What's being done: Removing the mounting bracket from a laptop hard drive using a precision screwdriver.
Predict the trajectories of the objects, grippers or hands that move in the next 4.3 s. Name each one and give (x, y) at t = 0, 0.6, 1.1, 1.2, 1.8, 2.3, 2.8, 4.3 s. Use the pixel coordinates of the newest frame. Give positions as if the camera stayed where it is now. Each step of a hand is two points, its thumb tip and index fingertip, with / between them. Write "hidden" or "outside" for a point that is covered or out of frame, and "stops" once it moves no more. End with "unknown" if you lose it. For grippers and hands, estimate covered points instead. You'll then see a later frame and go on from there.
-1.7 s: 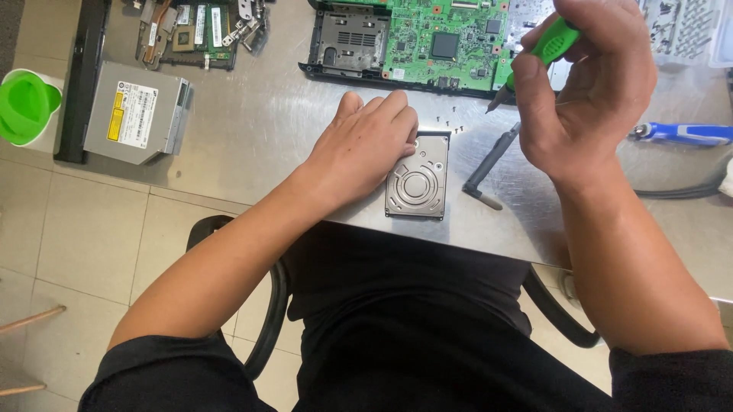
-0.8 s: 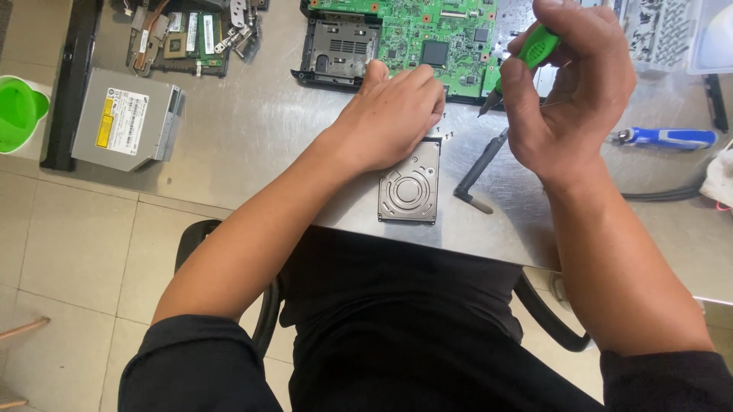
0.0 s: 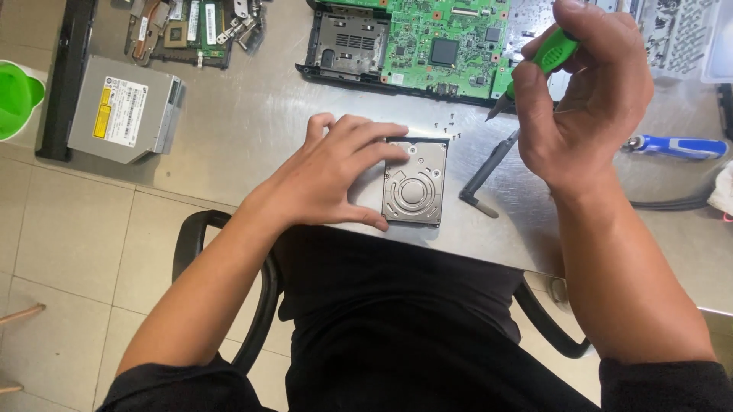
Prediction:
green precision screwdriver: (539, 65) (510, 75) (457, 117) (435, 137) (408, 159) (389, 166) (382, 171) (387, 168)
laptop hard drive with black body: (415, 182) (396, 203) (404, 194) (403, 195) (403, 197) (397, 201) stops
silver metal hard drive cover: (415, 183) (397, 204) (405, 194) (404, 195) (404, 197) (398, 202) stops
left hand: (384, 231)/(405, 159) (375, 249)/(373, 160) (394, 242)/(383, 141) (392, 230)/(388, 152) (389, 221)/(392, 162) (374, 175)/(396, 145) (371, 178)/(396, 150) (383, 178)/(393, 164)
right hand: (528, 61)/(560, 15) (506, 66)/(533, 37) (458, 116)/(495, 84) (434, 142)/(467, 108) (400, 165)/(415, 130) (391, 164)/(391, 147) (390, 176)/(385, 156) (394, 167)/(380, 158)

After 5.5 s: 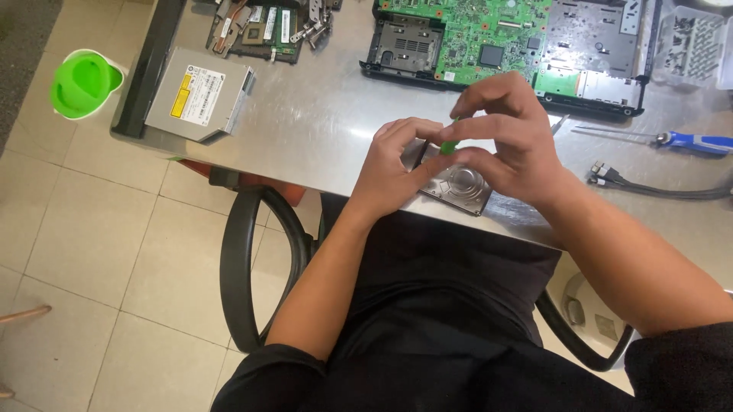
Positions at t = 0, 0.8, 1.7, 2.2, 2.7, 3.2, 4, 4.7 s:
green precision screwdriver: (447, 147) (471, 119) (560, 57) (563, 55) (516, 85) (470, 116) (534, 70) (602, 22)
left hand: (454, 156)/(447, 141) (429, 160)/(438, 150) (439, 158)/(435, 151) (432, 157)/(436, 138) (410, 145)/(416, 137) (413, 150)/(419, 140) (403, 130)/(409, 145) (473, 111)/(479, 113)
right hand: (454, 159)/(445, 137) (473, 123)/(482, 80) (570, 50)/(589, 25) (572, 44)/(593, 15) (523, 82)/(552, 52) (469, 118)/(496, 88) (543, 57)/(584, 38) outside

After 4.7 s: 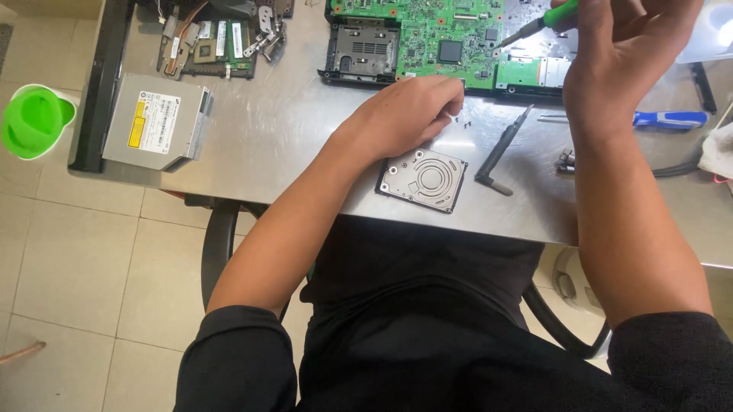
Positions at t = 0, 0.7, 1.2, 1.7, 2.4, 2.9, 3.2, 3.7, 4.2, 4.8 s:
green precision screwdriver: (550, 18) (543, 34) (551, 88) (514, 197) (465, 184) (495, 190) (494, 188) (494, 186) (485, 180) (464, 166)
left hand: (436, 113)/(442, 116) (429, 108)/(434, 96) (394, 206)/(400, 126) (390, 205)/(387, 130) (391, 207)/(386, 132) (389, 204)/(387, 137) (392, 205)/(388, 139) (392, 202)/(388, 145) (394, 203)/(390, 146) (394, 204)/(387, 133)
right hand: outside (561, 10)/outside (585, 79)/(640, 40) (483, 191)/(495, 163) (429, 213)/(454, 154) (458, 191)/(477, 162) (461, 193)/(474, 164) (464, 189)/(477, 163) (448, 187)/(463, 150) (430, 209)/(449, 147)

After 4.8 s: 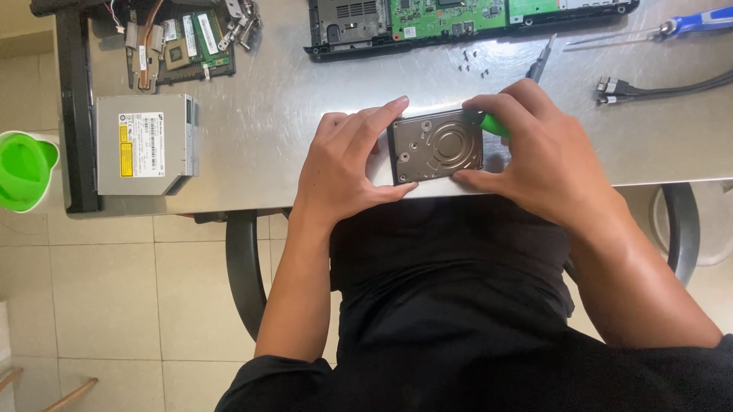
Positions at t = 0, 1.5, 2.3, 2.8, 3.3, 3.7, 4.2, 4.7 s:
green precision screwdriver: (494, 125) (610, 96) (667, 60) (635, 101) (630, 107) stops
laptop hard drive with black body: (435, 147) (443, 127) (443, 133) (443, 131) (441, 133) stops
silver metal hard drive cover: (438, 147) (545, 97) (574, 65) (562, 62) stops
left hand: (418, 183)/(399, 105) (426, 172)/(400, 83) (424, 173)/(408, 94) (425, 168)/(420, 127) (423, 171)/(417, 129) (424, 172)/(419, 124) (424, 175)/(412, 132) (420, 173)/(419, 132)
right hand: (460, 180)/(471, 107) (561, 147)/(582, 65) (622, 77)/(636, 21) (611, 111)/(607, 82) (602, 107)/(606, 71) (546, 112)/(544, 93) (575, 84)/(579, 64) (698, 47)/(707, 9)

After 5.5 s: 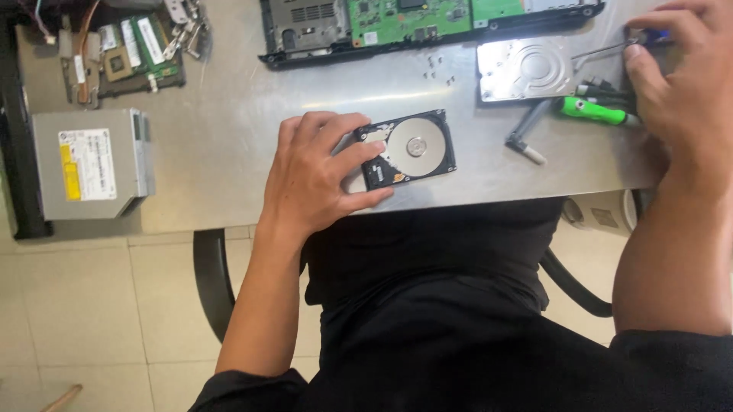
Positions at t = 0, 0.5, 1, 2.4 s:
left hand: (390, 190)/(377, 150) (390, 190)/(383, 143) (389, 187)/(372, 144) (422, 202)/(396, 179)

